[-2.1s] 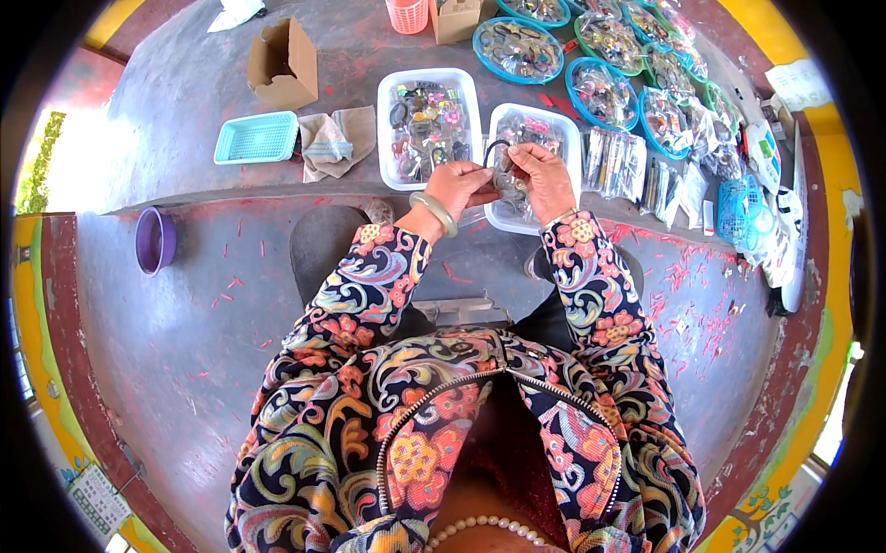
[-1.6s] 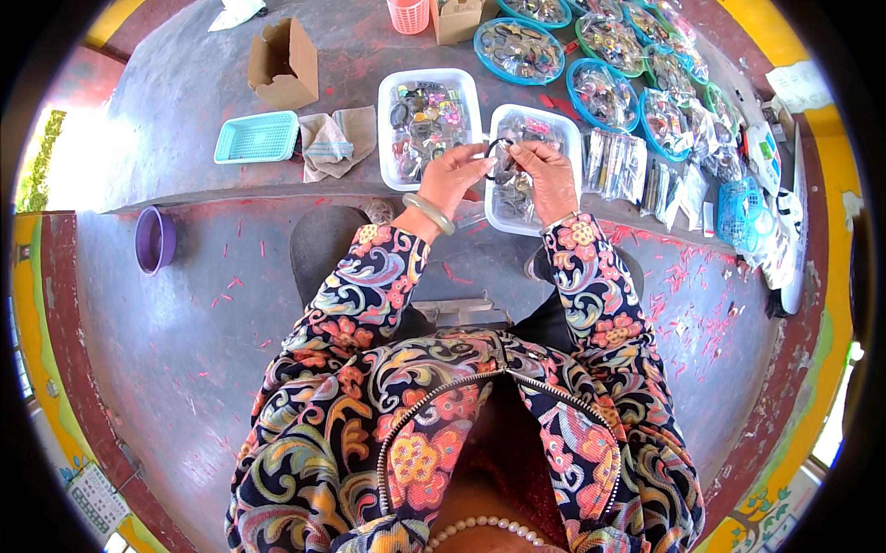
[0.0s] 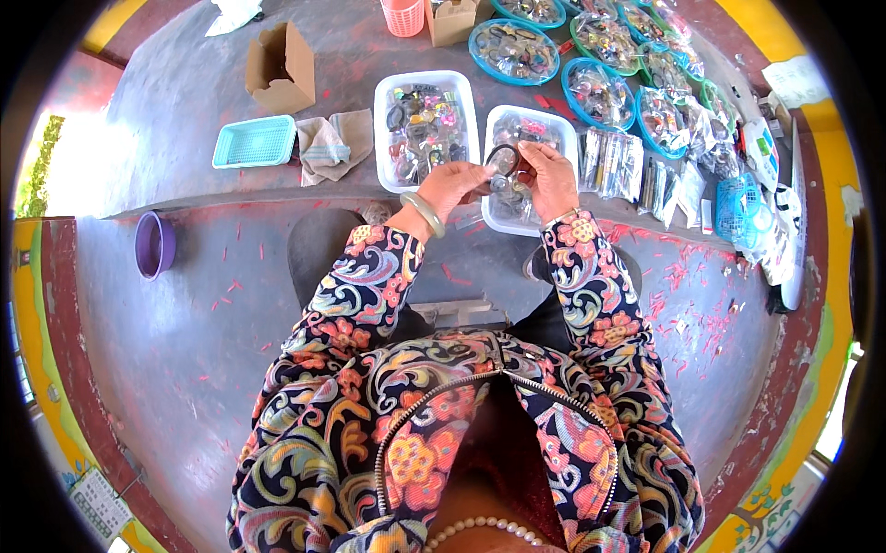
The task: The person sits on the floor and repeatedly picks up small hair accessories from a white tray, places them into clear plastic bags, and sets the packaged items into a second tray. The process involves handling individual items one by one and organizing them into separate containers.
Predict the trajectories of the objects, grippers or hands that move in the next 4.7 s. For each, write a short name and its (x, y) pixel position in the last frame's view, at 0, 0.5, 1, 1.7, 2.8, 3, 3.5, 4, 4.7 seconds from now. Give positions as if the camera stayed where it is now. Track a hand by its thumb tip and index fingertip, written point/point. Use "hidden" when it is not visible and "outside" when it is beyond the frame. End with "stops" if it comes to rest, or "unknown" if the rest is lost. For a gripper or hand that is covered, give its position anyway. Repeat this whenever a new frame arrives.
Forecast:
black ring-shaped band in clear bag: (503, 165) (512, 182) (512, 176) (489, 165) hidden hidden hidden hidden hidden
pink accessory in clear bag: hidden hidden hidden hidden hidden (530, 129) (530, 129) (535, 136) (511, 161)
left hand: (487, 168)/(490, 178) (494, 194)/(494, 200) (495, 195)/(496, 201) (466, 173)/(469, 178) (439, 87)/(451, 89) (469, 143)/(483, 147) (463, 149)/(473, 154) (475, 158)/(484, 166) (487, 145)/(497, 155)
right hand: (524, 145)/(518, 147) (519, 149)/(512, 152) (523, 145)/(519, 147) (528, 145)/(521, 143) (582, 143)/(571, 140) (570, 147)/(562, 144) (531, 147)/(542, 130) (538, 140)/(540, 139) (533, 174)/(524, 159)

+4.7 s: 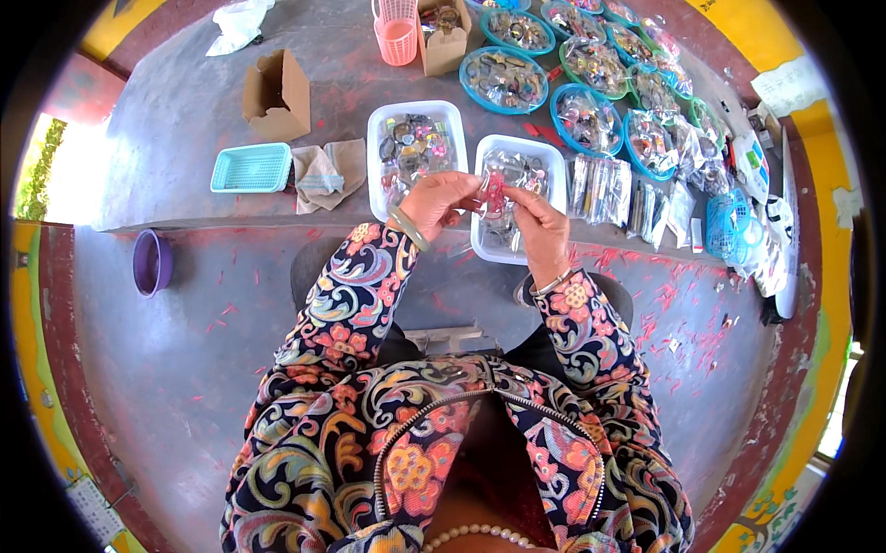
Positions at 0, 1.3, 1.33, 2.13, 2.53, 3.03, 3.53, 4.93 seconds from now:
left hand: (471, 178)/(482, 186) (483, 204)/(483, 206) (483, 204)/(484, 206) (470, 185)/(478, 185) (469, 188)/(476, 188) (470, 188)/(475, 191) (468, 189)/(468, 187) (475, 202)/(477, 201)
right hand: (517, 204)/(507, 190) (493, 185)/(489, 187) (493, 185)/(490, 187) (505, 177)/(494, 180) (498, 180)/(490, 182) (497, 180)/(488, 184) (495, 180)/(488, 181) (503, 175)/(491, 177)

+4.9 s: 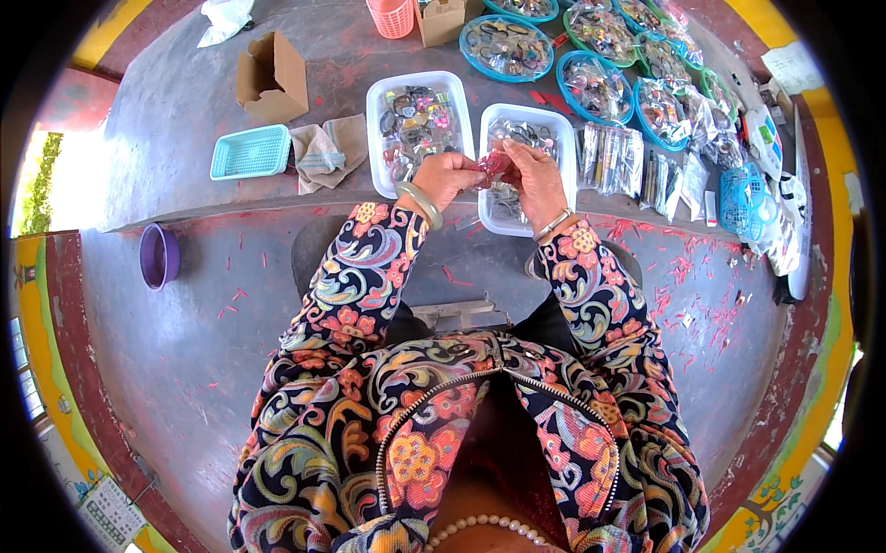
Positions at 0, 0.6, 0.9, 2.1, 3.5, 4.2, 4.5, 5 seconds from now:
pink accessory in clear bag: (494, 165) (488, 158) (488, 157) (484, 165) (483, 161) (480, 161) (473, 165) (484, 163)
left hand: (481, 174)/(484, 172) (478, 173)/(480, 167) (476, 174)/(476, 168) (475, 160)/(477, 162) (467, 152)/(471, 152) (465, 152)/(471, 152) (463, 149)/(467, 150) (479, 166)/(483, 161)
right hand: (510, 145)/(497, 147) (500, 152)/(493, 157) (506, 145)/(494, 152) (504, 150)/(496, 150) (506, 146)/(495, 149) (498, 151)/(489, 150) (493, 155)/(485, 155) (502, 150)/(495, 155)

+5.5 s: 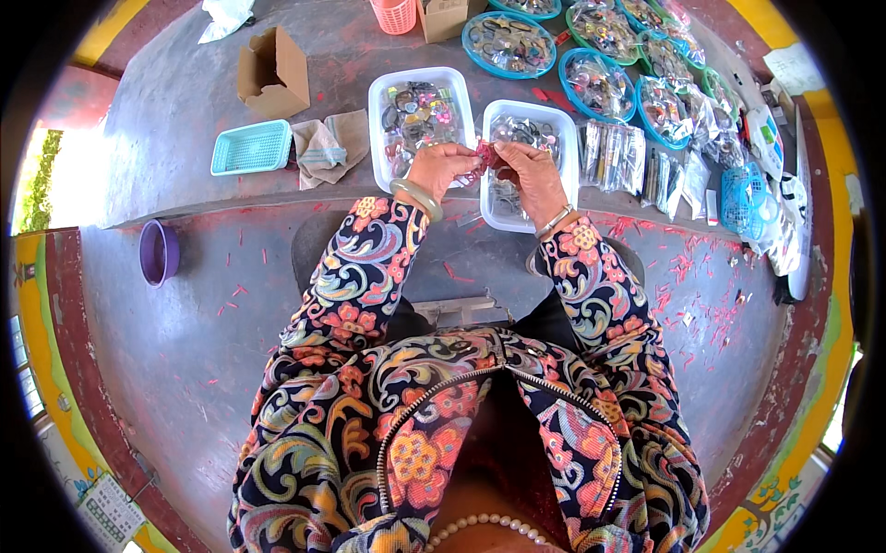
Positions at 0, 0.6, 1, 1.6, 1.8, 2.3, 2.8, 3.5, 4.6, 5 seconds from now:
pink accessory in clear bag: (485, 156) (498, 157) (492, 153) (490, 165) (491, 165) (485, 152) (484, 150) (392, 122) (448, 127) (448, 127)
left hand: (474, 160)/(477, 154) (488, 163)/(490, 161) (483, 167)/(485, 163) (484, 165)/(488, 160) (483, 165)/(487, 161) (482, 162)/(485, 156) (485, 164)/(489, 161) (387, 132)/(387, 127) (431, 96)/(445, 98) (422, 130)/(434, 132)
right hand: (502, 146)/(494, 152) (513, 144)/(505, 144) (519, 142)/(512, 143) (500, 148)/(495, 151) (499, 147)/(494, 152) (499, 152)/(496, 154) (496, 152)/(493, 156) (533, 152)/(520, 152) (560, 141)/(549, 143) (514, 173)/(513, 173)

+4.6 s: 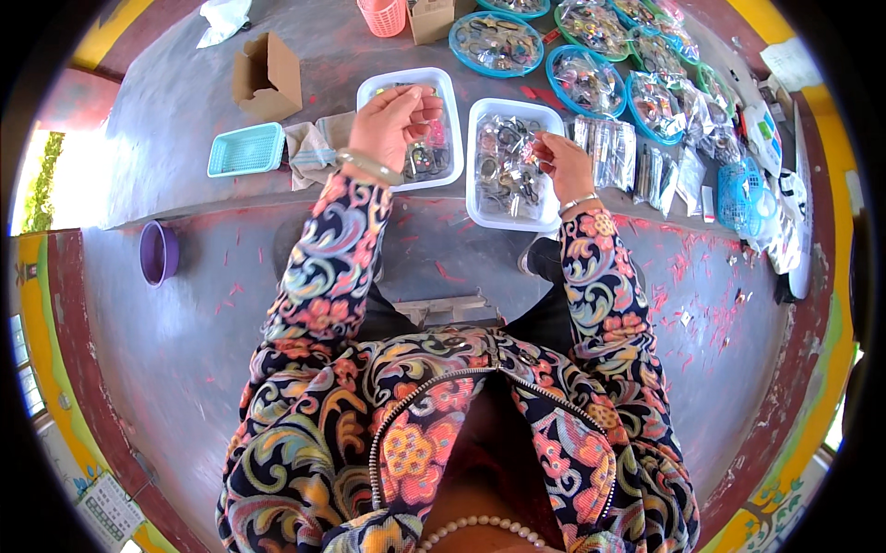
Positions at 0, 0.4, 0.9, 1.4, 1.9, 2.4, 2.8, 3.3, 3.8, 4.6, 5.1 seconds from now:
gray ring-shaped band in clear bag: hidden hidden (505, 176) (487, 158) (481, 164) (474, 154) (481, 162) (483, 157) (475, 160) (476, 163) (470, 160)
left hand: (414, 92)/(428, 93) (407, 126)/(419, 128) (431, 134)/(440, 138) (471, 149)/(477, 151) (466, 158)/(472, 159) (461, 146)/(467, 147) (468, 155)/(474, 157) (471, 162)/(477, 161) (465, 146)/(473, 148) (467, 147)/(475, 149) (461, 137)/(466, 139)
right hand: (547, 136)/(537, 139) (506, 172)/(505, 172) (502, 172)/(508, 169) (506, 146)/(504, 145) (498, 146)/(492, 151) (493, 144)/(489, 144) (493, 146)/(489, 145) (497, 141)/(494, 141) (489, 145)/(487, 146) (489, 143)/(488, 146) (485, 145)/(487, 153)

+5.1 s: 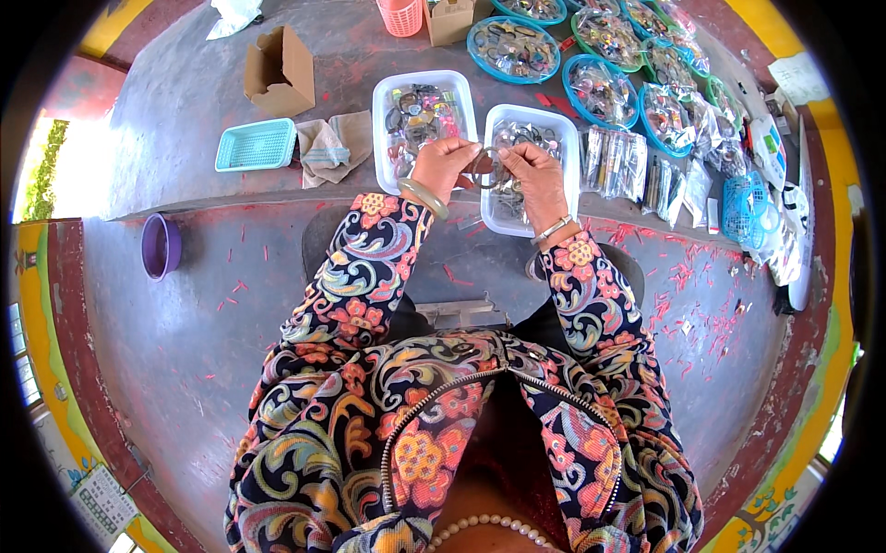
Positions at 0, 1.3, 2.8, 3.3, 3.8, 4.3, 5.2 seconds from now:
gray ring-shaped band in clear bag: (486, 169) (481, 161) (495, 170) (499, 173) (509, 171) (467, 154) hidden
left hand: (479, 146)/(483, 148) (467, 137)/(475, 141) (485, 158)/(485, 164) (493, 170)/(495, 175) (498, 179)/(501, 180) (462, 165)/(460, 163) (379, 116)/(390, 115)
right hand: (502, 154)/(503, 162) (498, 157)/(499, 163) (512, 150)/(508, 153) (513, 151)/(507, 153) (524, 148)/(518, 150) (528, 153)/(528, 143) (556, 153)/(546, 150)

